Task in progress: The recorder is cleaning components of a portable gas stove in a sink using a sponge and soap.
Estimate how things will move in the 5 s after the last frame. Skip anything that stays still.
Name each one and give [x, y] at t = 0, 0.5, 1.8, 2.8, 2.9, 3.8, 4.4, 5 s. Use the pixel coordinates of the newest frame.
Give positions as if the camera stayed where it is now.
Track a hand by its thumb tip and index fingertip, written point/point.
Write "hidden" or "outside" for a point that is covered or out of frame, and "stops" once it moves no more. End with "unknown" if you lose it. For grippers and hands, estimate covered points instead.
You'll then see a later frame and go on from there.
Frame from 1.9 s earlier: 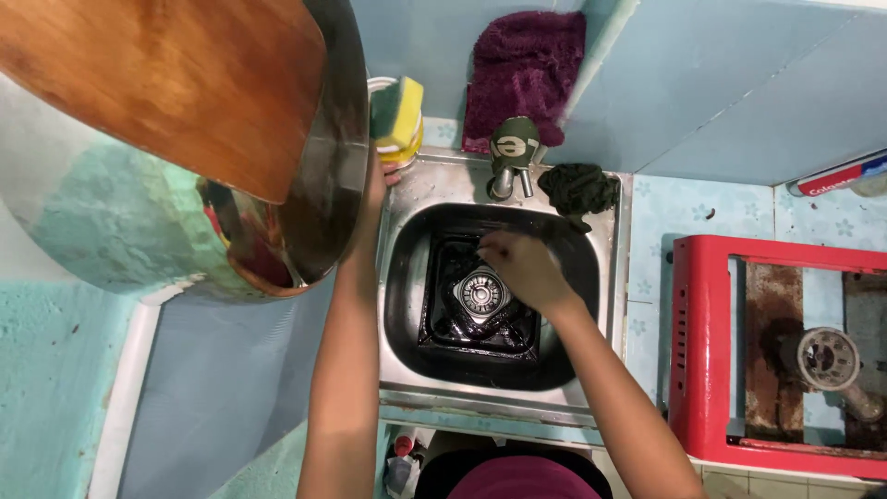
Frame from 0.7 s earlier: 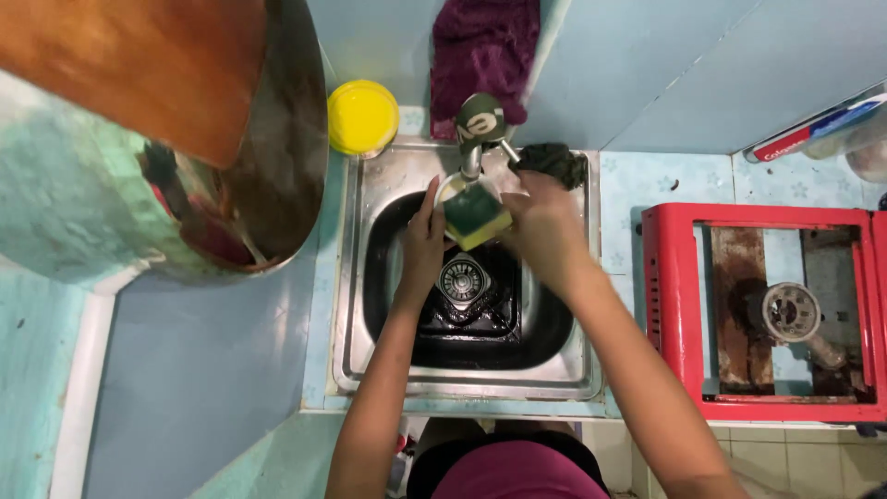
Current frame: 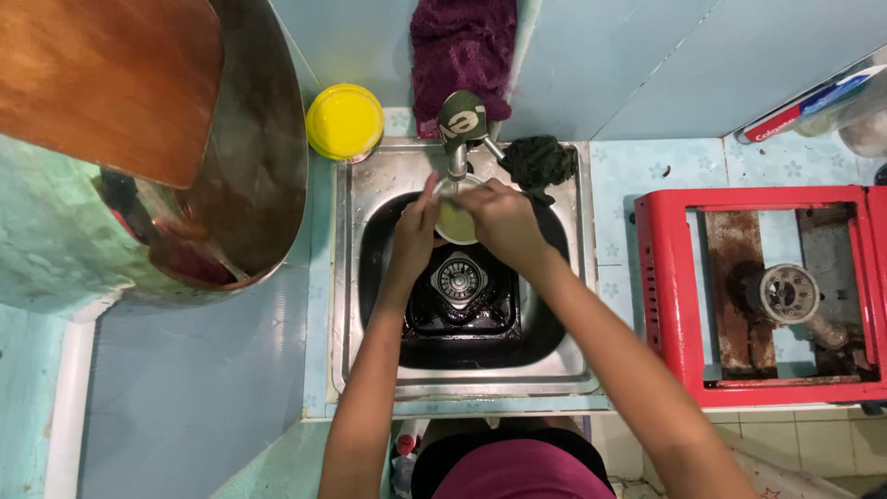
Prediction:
yellow and green sponge: [459, 216] [489, 197] [488, 224] [460, 229] [464, 235] [487, 224] [472, 253] [406, 279]
small white soap cup: [460, 208] [440, 220] [354, 136] [471, 215] [459, 213] [338, 122] stops
metal faucet lever: [495, 148] [495, 148] [495, 148] [495, 148] [495, 148] [495, 148] [492, 141] [466, 187]
left hand: [436, 198]/[435, 172] [414, 210]/[410, 187] [326, 153]/[352, 152] [448, 212]/[447, 185] [437, 216]/[433, 189] [357, 161]/[346, 158] [492, 158]/[482, 160] [357, 279]/[383, 263]
right hand: [474, 216]/[454, 207] [506, 196]/[494, 179] [485, 192]/[475, 221] [463, 233]/[472, 235] [473, 218]/[471, 230] [510, 192]/[479, 200] [463, 234]/[455, 238] [392, 282]/[403, 283]

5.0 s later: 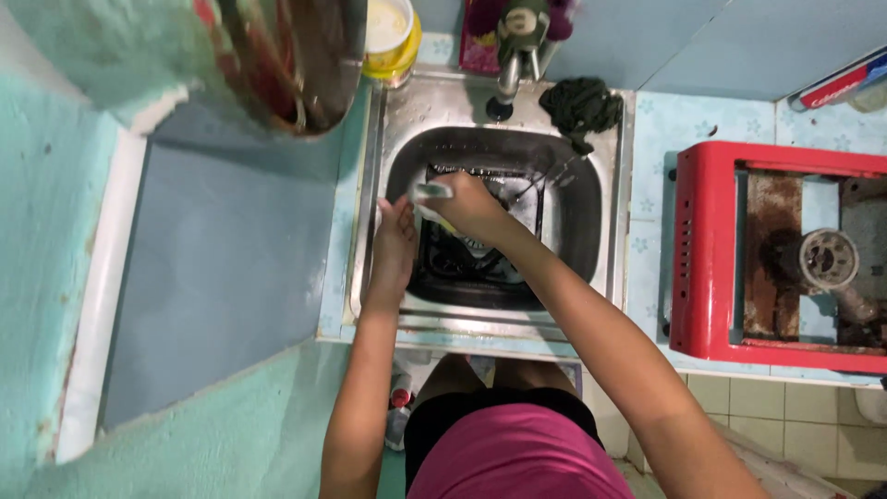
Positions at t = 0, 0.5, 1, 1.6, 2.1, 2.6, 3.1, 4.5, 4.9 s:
yellow and green sponge: [432, 202] [400, 259] [512, 261] [497, 202] [502, 188] [516, 177] [516, 205] [375, 1] [375, 1]
dark green scrubbing cloth: [581, 108] [581, 108] [581, 108] [581, 108] [581, 108] [581, 108] [581, 108] [581, 108] [483, 192]
left hand: [379, 203]/[404, 196] [384, 245]/[410, 234] [481, 254]/[495, 250] [457, 259]/[471, 234] [461, 230]/[463, 222] [486, 212]/[490, 209] [511, 184]/[543, 177] [429, 240]/[438, 228] [452, 177]/[472, 173]
right hand: [418, 202]/[428, 208] [383, 257]/[388, 252] [503, 248]/[500, 245] [490, 195]/[513, 167] [501, 175]/[491, 166] [520, 139]/[508, 152] [513, 178]/[512, 175] [486, 170]/[482, 147] [475, 197]/[477, 172]

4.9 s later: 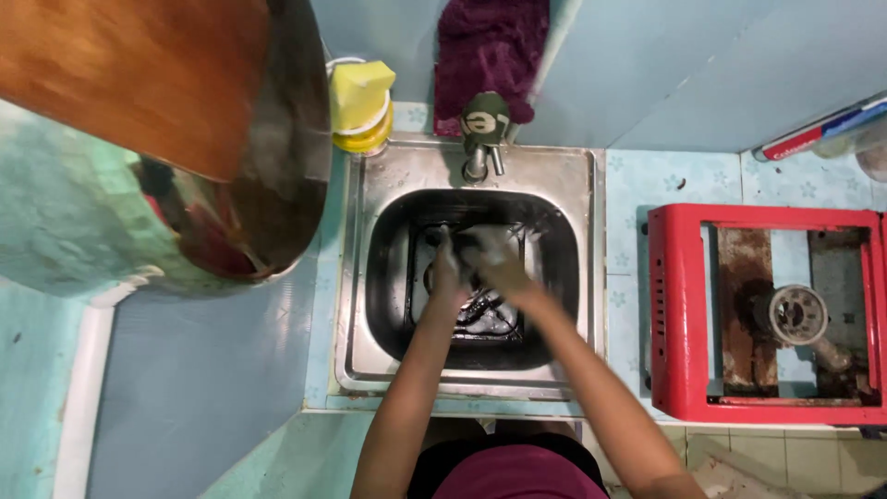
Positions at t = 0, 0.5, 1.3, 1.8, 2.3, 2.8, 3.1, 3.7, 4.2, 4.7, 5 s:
dark green scrubbing cloth: [478, 251] [523, 269] [523, 254] [545, 250] [538, 228] [558, 220] [501, 216] [609, 174] [534, 236] [604, 206] [506, 221]
black square stove pan support: [466, 284] [466, 280] [465, 282] [479, 282] [484, 287] [489, 290] [486, 289] [469, 283] [476, 296] [478, 287] [491, 296]
left hand: [446, 233]/[467, 225] [425, 275]/[411, 279] [419, 279]/[405, 282] [414, 288]/[422, 284] [423, 301]/[429, 314] [428, 301]/[427, 288] [427, 296]/[437, 299] [403, 304]/[413, 305] [409, 305]/[411, 294] [412, 299]/[420, 299] [427, 299]/[430, 309]
right hand: [471, 255]/[471, 231] [521, 280]/[518, 263] [525, 269]/[516, 253] [548, 268]/[536, 245] [536, 241]/[535, 237] [574, 230]/[555, 218] [500, 234]/[478, 219] [655, 159]/[654, 136] [527, 221]/[534, 227] [615, 183]/[611, 162] [523, 234]/[518, 220]

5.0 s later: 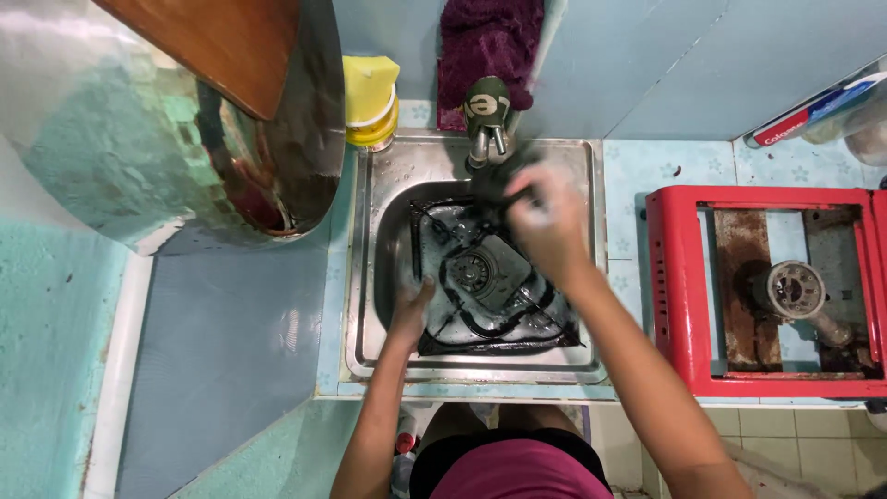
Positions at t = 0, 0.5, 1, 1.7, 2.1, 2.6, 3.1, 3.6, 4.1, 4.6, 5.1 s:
dark green scrubbing cloth: [502, 187] [451, 202] [469, 207] [510, 205] [517, 189] [428, 225] [424, 218] [430, 213] [453, 210] [417, 241] [427, 238]
black square stove pan support: [492, 274] [503, 277] [504, 282] [498, 282] [490, 276] [504, 263] [498, 257] [499, 261] [500, 261] [503, 254] [492, 261]
left hand: [431, 280]/[434, 292] [438, 277]/[440, 285] [441, 279]/[444, 266] [434, 279]/[440, 282] [426, 274]/[433, 278] [436, 279]/[434, 260] [431, 269]/[440, 259] [424, 267]/[434, 275] [416, 264]/[431, 279] [414, 268]/[431, 261] [404, 261]/[425, 253]
right hand: [519, 203]/[514, 189] [482, 220]/[456, 214] [492, 211]/[460, 193] [535, 212]/[515, 210] [537, 219]/[522, 201] [428, 244]/[433, 236] [435, 229]/[429, 202] [447, 238]/[436, 234] [465, 202]/[455, 180] [418, 278]/[424, 266] [424, 266]/[435, 258]

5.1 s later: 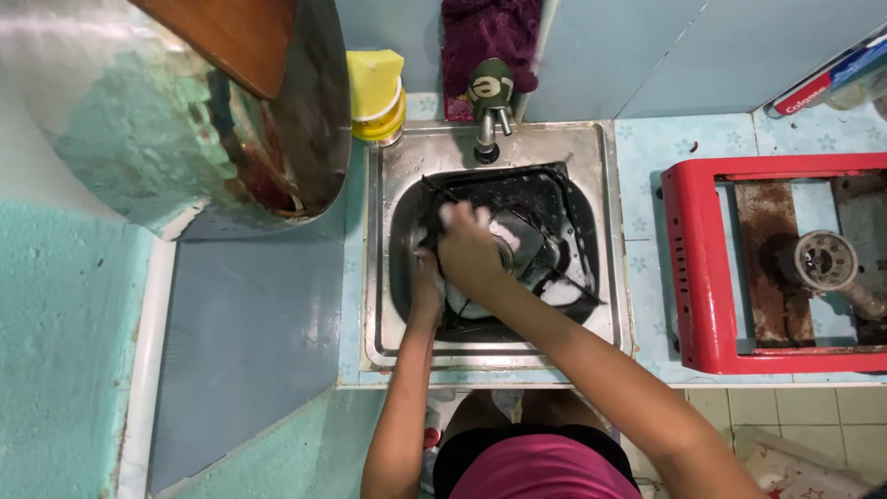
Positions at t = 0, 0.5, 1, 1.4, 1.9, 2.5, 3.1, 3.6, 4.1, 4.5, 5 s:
dark green scrubbing cloth: [443, 226] [467, 235] [463, 294] [472, 303] [510, 273] [527, 251] [557, 234] [580, 219] [593, 225] [578, 231] [565, 227]
black square stove pan support: [509, 247] [495, 225] [488, 209] [486, 206] [483, 207] [483, 215] [470, 213] [461, 223] [455, 224] [461, 233] [485, 241]
left hand: [421, 251]/[441, 242] [423, 225]/[440, 221] [413, 217]/[440, 212] [411, 218]/[436, 210] [413, 222]/[439, 216] [416, 238]/[429, 224] [406, 247]/[419, 232] [396, 258]/[407, 241] [385, 257]/[403, 243] [388, 257]/[407, 246] [408, 254]/[433, 247]
right hand: [442, 253]/[452, 245] [455, 244]/[463, 227] [476, 318]/[474, 303] [484, 327]/[487, 322] [515, 285]/[528, 255] [536, 278]/[518, 262] [561, 250]/[558, 238] [554, 224]/[574, 213] [627, 205]/[613, 213] [570, 250]/[563, 229] [547, 250]/[554, 193]

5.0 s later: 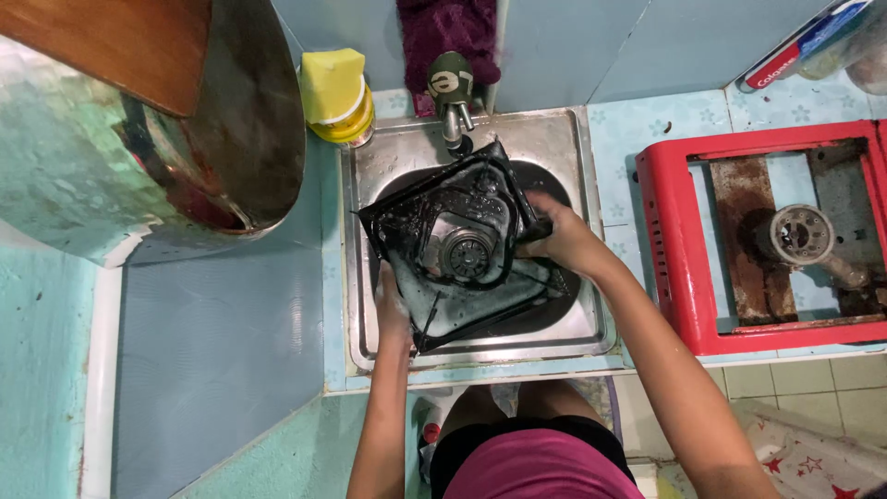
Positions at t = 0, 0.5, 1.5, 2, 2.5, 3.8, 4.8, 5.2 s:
dark green scrubbing cloth: [538, 226] [546, 229] [465, 280] [474, 266] [436, 210] [488, 300] [458, 215] [413, 205]
black square stove pan support: [462, 245] [455, 246] [450, 238] [435, 275] [476, 263] [474, 246] [475, 269] [480, 273]
left hand: [386, 264]/[413, 254] [407, 270]/[400, 252] [449, 249]/[458, 251] [376, 259]/[406, 263] [396, 266]/[400, 255] [393, 233]/[389, 212] [406, 257]/[398, 233] [416, 262]/[406, 233]
right hand: [521, 250]/[524, 192] [526, 240]/[520, 211] [461, 298]/[456, 251] [485, 281]/[462, 260] [443, 232]/[419, 195] [511, 331]/[494, 324] [461, 230]/[442, 187] [417, 225]/[413, 195]

